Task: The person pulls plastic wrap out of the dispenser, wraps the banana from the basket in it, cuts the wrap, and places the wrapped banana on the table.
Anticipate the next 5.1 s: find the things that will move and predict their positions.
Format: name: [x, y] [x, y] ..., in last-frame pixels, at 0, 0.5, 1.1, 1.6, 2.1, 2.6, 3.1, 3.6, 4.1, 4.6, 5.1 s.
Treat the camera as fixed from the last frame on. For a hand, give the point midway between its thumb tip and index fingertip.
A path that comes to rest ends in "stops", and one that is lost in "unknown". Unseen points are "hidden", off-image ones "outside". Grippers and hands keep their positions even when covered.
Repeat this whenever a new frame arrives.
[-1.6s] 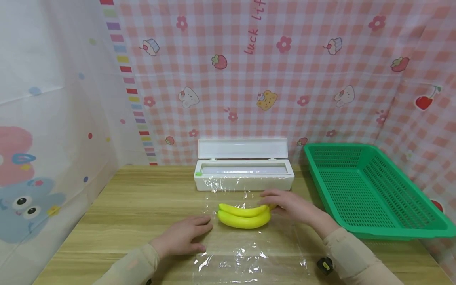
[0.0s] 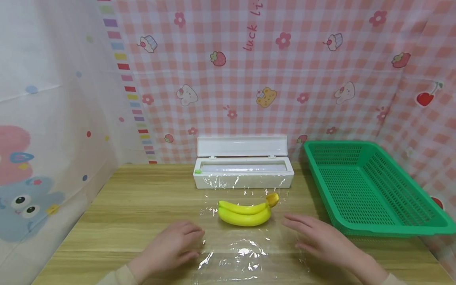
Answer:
clear plastic wrap sheet: [249, 236] [249, 236] [249, 236] [249, 236] [249, 236] [249, 235] [249, 235] [249, 234] [248, 226] [248, 215] [247, 208]
left hand: [202, 238] [198, 253] [199, 272] [196, 274] [195, 274] [197, 270] [195, 274] [198, 268] [198, 250] [199, 231] [197, 218]
right hand: [285, 228] [296, 257] [302, 269] [304, 270] [303, 270] [301, 265] [300, 269] [298, 263] [301, 247] [298, 229] [298, 216]

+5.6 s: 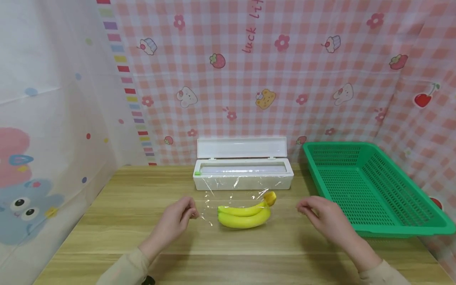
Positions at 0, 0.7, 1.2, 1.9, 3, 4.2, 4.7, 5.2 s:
left hand: [195, 208] [195, 201] [194, 199] [198, 197] [203, 203] [197, 205] [194, 194] [212, 201]
right hand: [294, 206] [288, 195] [283, 187] [281, 183] [280, 187] [283, 190] [283, 186] [270, 197]

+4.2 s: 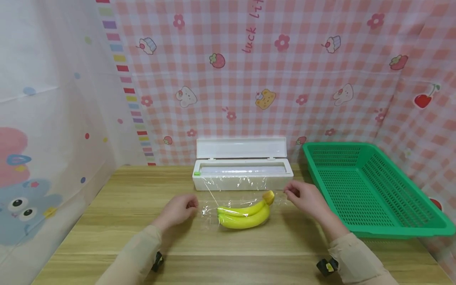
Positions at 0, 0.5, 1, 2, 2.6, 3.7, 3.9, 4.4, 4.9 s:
yellow banana bunch: [244, 217] [244, 217] [244, 217] [245, 217] [246, 215] [245, 211] [244, 209] [245, 206] [245, 204]
clear plastic wrap sheet: [244, 206] [243, 206] [243, 205] [243, 203] [244, 202] [243, 198] stops
left hand: [196, 205] [194, 194] [211, 202] [228, 216] [227, 213] [226, 202] [226, 199] [226, 194] [225, 191]
right hand: [282, 190] [282, 186] [270, 198] [267, 202] [264, 199] [260, 198] [260, 197] [261, 193] [260, 191]

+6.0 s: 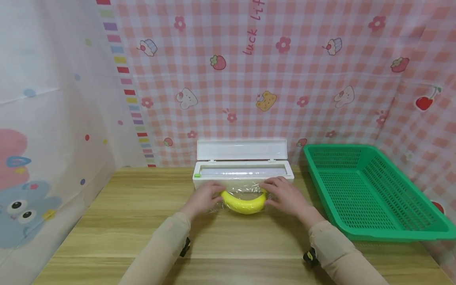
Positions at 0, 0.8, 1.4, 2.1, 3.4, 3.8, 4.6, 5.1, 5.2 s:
left hand: [224, 191] [224, 190] [219, 178] [210, 174] [205, 171] stops
right hand: [259, 191] [256, 189] [252, 182] [243, 181] [225, 175] [220, 173] [210, 162] [204, 169] [203, 171]

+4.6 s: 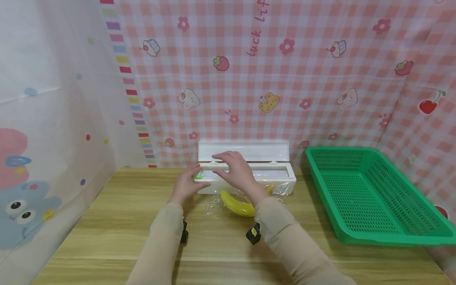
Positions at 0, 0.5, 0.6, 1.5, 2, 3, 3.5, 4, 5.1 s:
right hand: [212, 163] [205, 170] [204, 172] [198, 177] [198, 176] [201, 175] stops

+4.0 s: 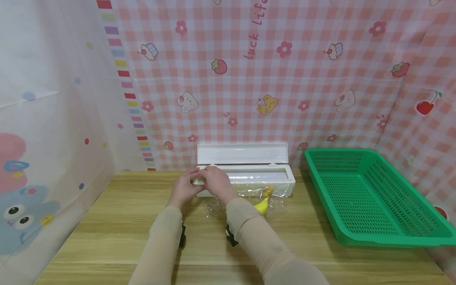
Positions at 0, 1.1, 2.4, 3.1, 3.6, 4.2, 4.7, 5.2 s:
green slide cutter: hidden [201, 180] [217, 179] [230, 180] hidden hidden hidden hidden
right hand: [201, 177] [202, 177] [219, 177] [231, 179] [238, 179] [242, 178] stops

